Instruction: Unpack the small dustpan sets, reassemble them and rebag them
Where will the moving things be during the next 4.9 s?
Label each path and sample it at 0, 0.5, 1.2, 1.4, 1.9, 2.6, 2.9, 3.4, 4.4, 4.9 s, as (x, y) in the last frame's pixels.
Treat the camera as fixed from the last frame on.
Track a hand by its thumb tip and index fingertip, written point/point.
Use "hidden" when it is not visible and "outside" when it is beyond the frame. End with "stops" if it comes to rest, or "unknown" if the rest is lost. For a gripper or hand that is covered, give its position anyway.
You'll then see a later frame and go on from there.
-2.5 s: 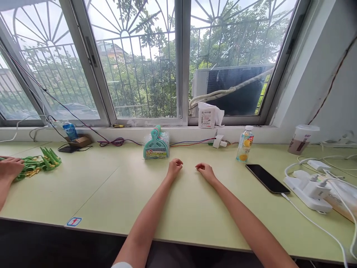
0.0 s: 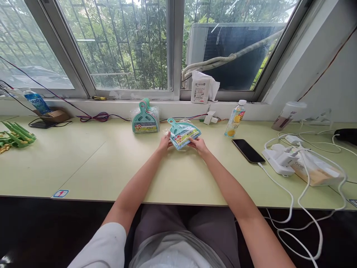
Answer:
teal mini dustpan: (183, 135) (180, 138) (177, 147) (182, 144) (194, 135) (185, 137) (185, 137) (185, 135) (184, 142) (189, 143)
teal brush with blue bristles: (181, 132) (178, 136) (175, 145) (180, 142) (192, 132) (183, 134) (183, 134) (184, 132) (183, 139) (190, 139)
colorful paper label: (186, 138) (185, 140) (185, 146) (189, 143) (199, 137) (191, 138) (191, 138) (192, 136) (242, 146) (242, 146)
clear plastic bag: (182, 132) (177, 134) (171, 141) (156, 139) (150, 141) (137, 144) stops
left hand: (173, 132)/(173, 135) (163, 131)/(162, 131) (168, 136)/(167, 135) (151, 133)/(150, 133) unknown
right hand: (187, 138)/(189, 138) (187, 139)/(188, 138) (186, 146)/(184, 144) (192, 142)/(190, 141) (201, 137)/(202, 136) (193, 138)/(194, 137) (193, 139)/(193, 138) (193, 138)/(193, 137) (230, 135)/(224, 136) (190, 135)/(192, 137)

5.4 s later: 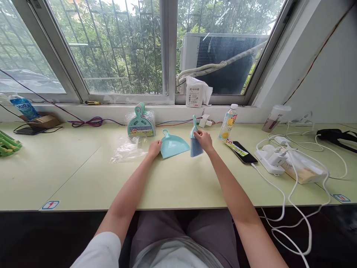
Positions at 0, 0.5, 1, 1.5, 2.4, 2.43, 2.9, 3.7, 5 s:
teal mini dustpan: (173, 146) (172, 146) (172, 146) (191, 157) (193, 155) (193, 156) (193, 156) (181, 144) (176, 140)
teal brush with blue bristles: (198, 147) (208, 151) (208, 150) (192, 154) (192, 154) (192, 154) (192, 154) (180, 142) (174, 137)
colorful paper label: (236, 148) (236, 148) (236, 148) (236, 148) (236, 148) (236, 148) (236, 148) (236, 148) (180, 143)
left hand: (162, 140)/(164, 146) (160, 141)/(161, 143) (160, 142)/(161, 145) (183, 151)/(181, 156) (177, 151)/(181, 151) (177, 151)/(181, 151) (177, 151)/(181, 152) (176, 145)/(176, 143) (173, 143)/(173, 139)

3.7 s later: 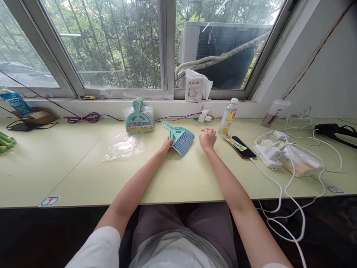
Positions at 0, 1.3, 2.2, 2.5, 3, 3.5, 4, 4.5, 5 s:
teal mini dustpan: (181, 140) (175, 136) (177, 133) (181, 135) (182, 135) (182, 142) (180, 137) (186, 130) (188, 128)
teal brush with blue bristles: (180, 138) (173, 133) (175, 131) (180, 133) (180, 133) (179, 141) (178, 135) (185, 127) (186, 126)
colorful paper label: (235, 143) (179, 138) (182, 135) (187, 136) (188, 136) (188, 142) (186, 139) (191, 135) (192, 134)
clear plastic bag: (123, 147) (123, 147) (123, 147) (123, 147) (158, 148) (151, 139) (168, 129) (183, 126) (186, 125)
left hand: (176, 141)/(175, 139) (172, 139)/(173, 135) (163, 132)/(167, 133) (139, 137)/(138, 134) (165, 141)/(167, 138) (163, 135)/(160, 130) (166, 130)/(158, 124) (177, 133)/(181, 133) (188, 140)/(181, 131)
right hand: (202, 135)/(202, 132) (183, 141)/(173, 141) (183, 138)/(184, 135) (187, 138)/(188, 135) (189, 139)/(189, 136) (189, 143)/(188, 140) (186, 141)/(187, 138) (189, 137)/(192, 135) (192, 136)/(194, 132)

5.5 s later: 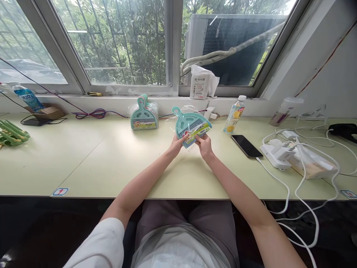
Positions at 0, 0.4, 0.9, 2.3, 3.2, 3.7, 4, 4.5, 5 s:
teal mini dustpan: (191, 127) (192, 128) (194, 130) (188, 128) (188, 134) (191, 131) (186, 130) (191, 121) (190, 117)
teal brush with blue bristles: (190, 124) (191, 125) (192, 127) (187, 125) (187, 131) (191, 128) (186, 127) (192, 118) (190, 114)
colorful paper label: (196, 132) (195, 135) (195, 137) (190, 135) (189, 142) (191, 137) (186, 136) (190, 126) (189, 121)
clear plastic bag: (190, 124) (192, 126) (193, 127) (188, 128) (188, 134) (191, 130) (186, 129) (191, 120) (190, 116)
left hand: (188, 135)/(186, 130) (190, 137)/(187, 130) (191, 139)/(189, 131) (182, 137)/(182, 131) (183, 143)/(184, 140) (184, 138)/(182, 137) (176, 136)/(175, 136) (176, 136)/(172, 131) (175, 138)/(175, 134)
right hand: (195, 134)/(197, 133) (204, 129)/(203, 132) (208, 129)/(204, 133) (199, 135)/(198, 136) (198, 137)/(200, 132) (199, 136)/(203, 131) (194, 140)/(198, 131) (198, 130)/(200, 124) (197, 123)/(199, 119)

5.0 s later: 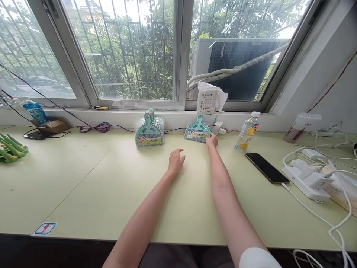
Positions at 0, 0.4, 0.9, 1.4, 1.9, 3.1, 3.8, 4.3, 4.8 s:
teal mini dustpan: (149, 134) (149, 134) (149, 134) (148, 134) (157, 139) (202, 152) (205, 155) (208, 154) (213, 148)
teal brush with blue bristles: (149, 132) (149, 132) (149, 132) (148, 132) (157, 137) (200, 148) (202, 153) (206, 152) (211, 144)
colorful paper label: (150, 141) (150, 141) (150, 141) (149, 141) (158, 147) (213, 161) (220, 162) (225, 162) (227, 159)
clear plastic bag: (149, 132) (149, 132) (149, 132) (148, 133) (157, 138) (199, 150) (196, 151) (165, 148) (137, 156)
left hand: (184, 156)/(184, 151) (185, 158)/(187, 155) (184, 157)/(186, 154) (149, 153)/(152, 148) (148, 149)/(142, 144) (188, 154)/(189, 153) (179, 148)/(180, 150) (157, 142)/(157, 144) (166, 140)/(166, 136)
right hand: (206, 138)/(208, 134) (207, 139)/(212, 135) (206, 139)/(212, 134) (162, 142)/(165, 139) (172, 143)/(172, 142) (206, 155)/(210, 153) (212, 154)/(213, 150) (215, 154)/(216, 149) (219, 151)/(221, 148)

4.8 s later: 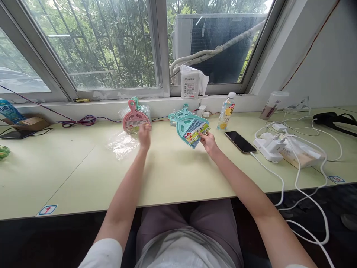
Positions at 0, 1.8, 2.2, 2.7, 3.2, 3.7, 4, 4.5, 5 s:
teal mini dustpan: (191, 129) (169, 145) (165, 149) (165, 148) (187, 152) (194, 155) stops
teal brush with blue bristles: (190, 126) hidden (193, 149) (198, 151) (193, 151) stops
colorful paper label: (197, 135) (215, 134) stops
left hand: (150, 126)/(150, 123) (164, 136)/(164, 140) (158, 138)/(159, 140) (157, 140)/(156, 142) (178, 145)/(175, 149) (179, 148)/(183, 144) (179, 148)/(183, 147) stops

